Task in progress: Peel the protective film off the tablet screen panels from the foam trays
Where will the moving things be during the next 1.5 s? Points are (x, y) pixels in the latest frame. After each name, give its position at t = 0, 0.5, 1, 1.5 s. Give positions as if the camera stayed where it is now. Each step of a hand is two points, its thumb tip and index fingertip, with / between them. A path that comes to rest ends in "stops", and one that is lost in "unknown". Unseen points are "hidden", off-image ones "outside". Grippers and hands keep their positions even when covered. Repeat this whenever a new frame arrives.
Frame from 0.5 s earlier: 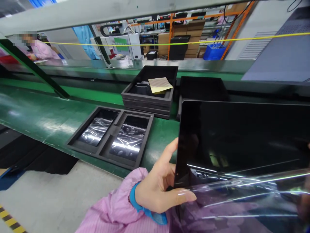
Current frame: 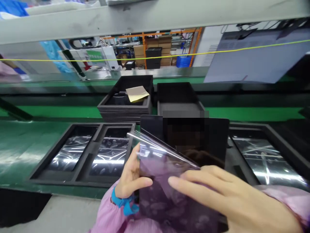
black tablet screen panel with clear film: (183, 175) (178, 179) (180, 163) (189, 163)
left hand: (154, 178)/(144, 139) (148, 181)/(139, 142) (144, 137)/(142, 129) (144, 136)/(140, 119)
right hand: (192, 220)/(172, 198) outside/(192, 232) (187, 117)/(195, 126) (197, 115)/(203, 125)

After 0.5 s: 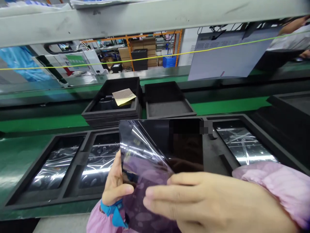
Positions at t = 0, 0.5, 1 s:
black tablet screen panel with clear film: (162, 176) (165, 160) (172, 159)
left hand: (134, 183)/(125, 145) (130, 139)/(127, 132) (128, 139)/(124, 122)
right hand: outside/(176, 225) (165, 116)/(174, 123) (174, 113)/(181, 121)

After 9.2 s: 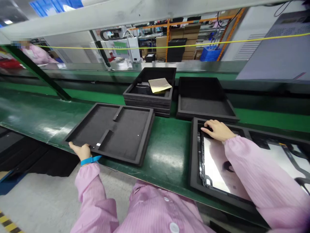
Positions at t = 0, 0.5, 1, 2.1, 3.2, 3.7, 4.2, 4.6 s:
black tablet screen panel with clear film: (228, 162) (226, 162) (223, 161) (226, 168) (261, 174) (236, 167) (217, 162) (209, 168)

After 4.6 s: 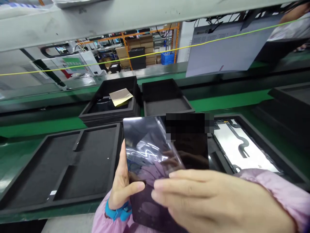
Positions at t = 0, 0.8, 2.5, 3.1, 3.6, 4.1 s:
black tablet screen panel with clear film: (167, 173) (154, 176) (87, 162) stops
black tablet screen panel with clear film: hidden hidden (150, 157) (139, 160) (105, 140) (116, 166)
black two-slot foam tray: (211, 155) (211, 155) (176, 157) (163, 161) stops
left hand: (145, 176)/(124, 139) (119, 150)/(108, 130) (131, 162)/(132, 149) (148, 187)/(153, 180) (104, 148)/(73, 143) unknown
right hand: (196, 227)/(172, 212) (157, 123)/(166, 132) (210, 140)/(216, 146) (155, 143)/(155, 137) (135, 143)/(129, 138) (117, 151)/(115, 140)

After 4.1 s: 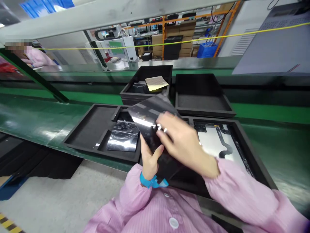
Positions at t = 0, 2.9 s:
black tablet screen panel with clear film: (162, 137) (218, 157)
right hand: (163, 126)/(160, 117) outside/(299, 210)

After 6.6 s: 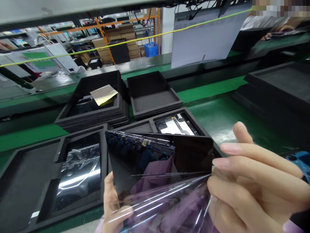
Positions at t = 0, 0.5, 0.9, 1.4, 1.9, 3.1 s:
black tablet screen panel with clear film: (162, 184) (164, 184) (160, 182) (156, 175) (146, 163) (135, 171)
left hand: (132, 202)/(106, 166) (133, 202)/(113, 167) (133, 197)/(116, 163) (131, 168)/(122, 145) unknown

